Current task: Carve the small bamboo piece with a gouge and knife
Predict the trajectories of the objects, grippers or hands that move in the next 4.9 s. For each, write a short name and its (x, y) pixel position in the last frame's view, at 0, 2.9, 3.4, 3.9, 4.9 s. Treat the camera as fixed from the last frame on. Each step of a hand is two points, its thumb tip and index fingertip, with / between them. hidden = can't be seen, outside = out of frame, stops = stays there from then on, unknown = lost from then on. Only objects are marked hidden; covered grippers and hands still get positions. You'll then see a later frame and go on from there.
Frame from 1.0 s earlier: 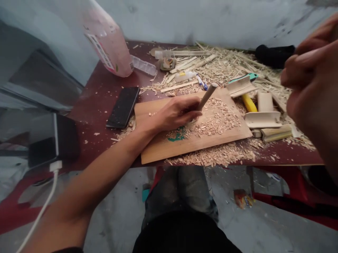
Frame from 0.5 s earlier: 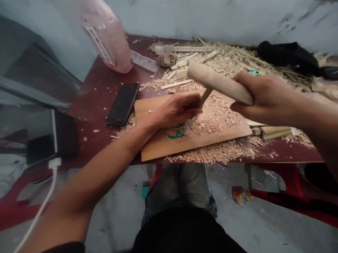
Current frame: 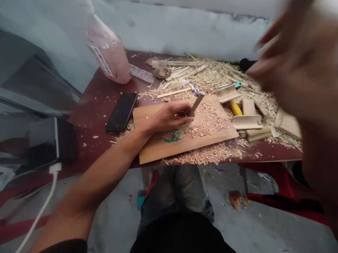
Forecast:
metal gouge: (196, 104) (188, 102) (189, 102) (190, 100) (191, 114)
wooden mallet block: (293, 25) hidden (201, 89) (223, 63) (214, 104)
round carved bamboo piece: hidden (180, 119) (183, 117) (184, 118) (184, 112)
left hand: (192, 119)/(187, 120) (187, 114)/(186, 116) (187, 114)/(184, 117) (188, 114)/(186, 116) (179, 116)/(185, 111)

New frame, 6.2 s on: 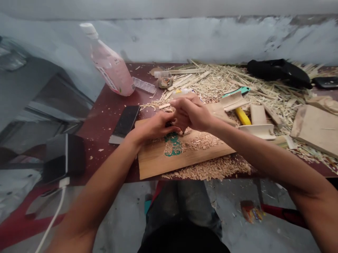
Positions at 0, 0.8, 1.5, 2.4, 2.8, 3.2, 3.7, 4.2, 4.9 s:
metal gouge: hidden hidden hidden (222, 118) (227, 112) (230, 111) (235, 108) (214, 117) (214, 117)
wooden mallet block: (219, 114) (219, 114) (219, 114) (219, 114) (219, 114) (219, 114) (219, 114) (216, 95) (217, 100)
round carved bamboo piece: (186, 123) (187, 119) (183, 124) (192, 108) (194, 106) (196, 118) (194, 118) (197, 121) (185, 109)
short curved bamboo section: (233, 102) (233, 102) (233, 102) (233, 102) (233, 102) (233, 102) (233, 102) (233, 102) (242, 96)
left hand: (181, 130)/(179, 129) (181, 128)/(187, 119) (182, 128)/(185, 123) (191, 127)/(194, 83) (188, 122)/(183, 83) (188, 120)/(189, 105) (245, 190)/(246, 199) (189, 127)/(197, 115) (188, 109)/(185, 93)
right hand: (159, 101)/(187, 115) (166, 146)/(186, 147) (186, 88)/(206, 108) (205, 133)/(199, 107) (207, 114)/(206, 92) (209, 105)/(204, 105) (209, 107)/(208, 116) (217, 110)/(204, 109) (244, 111)/(249, 114)

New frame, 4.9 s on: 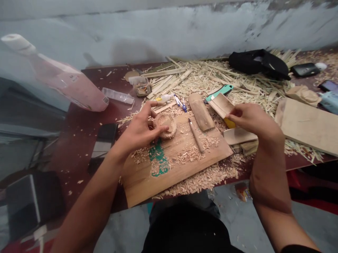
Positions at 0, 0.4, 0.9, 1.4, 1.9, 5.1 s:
yellow utility knife: (230, 123) (228, 109) (197, 127) (196, 131) (199, 132) (210, 113)
short curved bamboo section: (222, 106) (209, 85) stops
left hand: (168, 127)/(163, 107) (169, 141)/(170, 118) (177, 133)/(157, 96) (166, 121)/(162, 107) (173, 127)/(168, 107) (170, 141)/(174, 116)
right hand: (227, 116)/(232, 118) (225, 111)/(223, 100) (186, 134)/(184, 121) (192, 134)/(188, 131) (192, 138)/(190, 134) unknown

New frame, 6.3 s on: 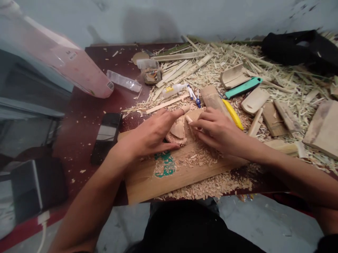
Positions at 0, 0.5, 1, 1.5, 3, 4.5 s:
left hand: (181, 145)/(190, 113) (179, 142)/(190, 114) (181, 143)/(189, 114) (186, 143)/(191, 110) (185, 146)/(196, 111) (189, 148)/(198, 107)
right hand: (195, 129)/(190, 132) (193, 131)/(190, 131) (193, 130)/(189, 130) (191, 132)/(186, 125) (199, 135)/(193, 136) (195, 138)/(191, 136)

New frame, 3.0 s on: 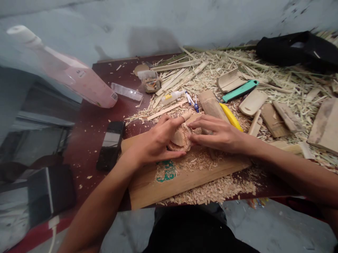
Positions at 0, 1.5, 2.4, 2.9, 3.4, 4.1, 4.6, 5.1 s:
round carved bamboo piece: (180, 138) (179, 138) (183, 130) (187, 134) (189, 139) (186, 133) (186, 138) (187, 140)
left hand: (184, 150)/(191, 117) (187, 152)/(191, 113) (184, 136)/(176, 109) (185, 131)/(173, 113) (188, 136)/(180, 120) (193, 141)/(183, 115) (193, 139)/(183, 113) (183, 126)/(179, 113)
right hand: (197, 140)/(190, 140) (192, 142)/(188, 140) (193, 134)/(184, 119) (192, 145)/(181, 118) (195, 147)/(179, 125) (197, 146)/(180, 124) (195, 147)/(181, 125) (196, 140)/(182, 122)

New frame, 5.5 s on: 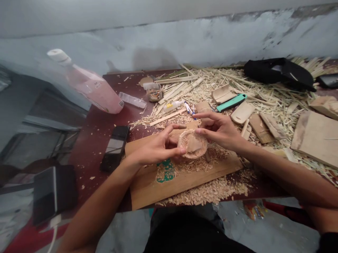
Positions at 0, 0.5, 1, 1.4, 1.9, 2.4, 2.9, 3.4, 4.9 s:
metal gouge: hidden (138, 165) (138, 165) (138, 165) (138, 165) (138, 165) (138, 165) (138, 165) (204, 133)
round carved bamboo piece: (192, 143) (191, 143) (186, 139) (185, 146) (188, 134) (191, 134) (188, 135) (185, 143) (174, 146)
black smartphone: (115, 148) (115, 148) (115, 148) (115, 148) (108, 149) (107, 149) stops
left hand: (189, 151)/(185, 131) (189, 150)/(185, 129) (181, 149)/(181, 128) (173, 139)/(177, 125) (181, 141)/(183, 124) (181, 142)/(185, 128) (177, 142)/(183, 135) (182, 142)/(185, 120) (177, 155)/(190, 133)
right hand: (192, 132)/(190, 119) (192, 134)/(189, 123) (191, 132)/(186, 130) (144, 129)/(150, 126) (103, 154)/(114, 139) (105, 156)/(107, 140) (104, 156)/(101, 144) (137, 125)/(132, 113) (200, 121)/(204, 118)

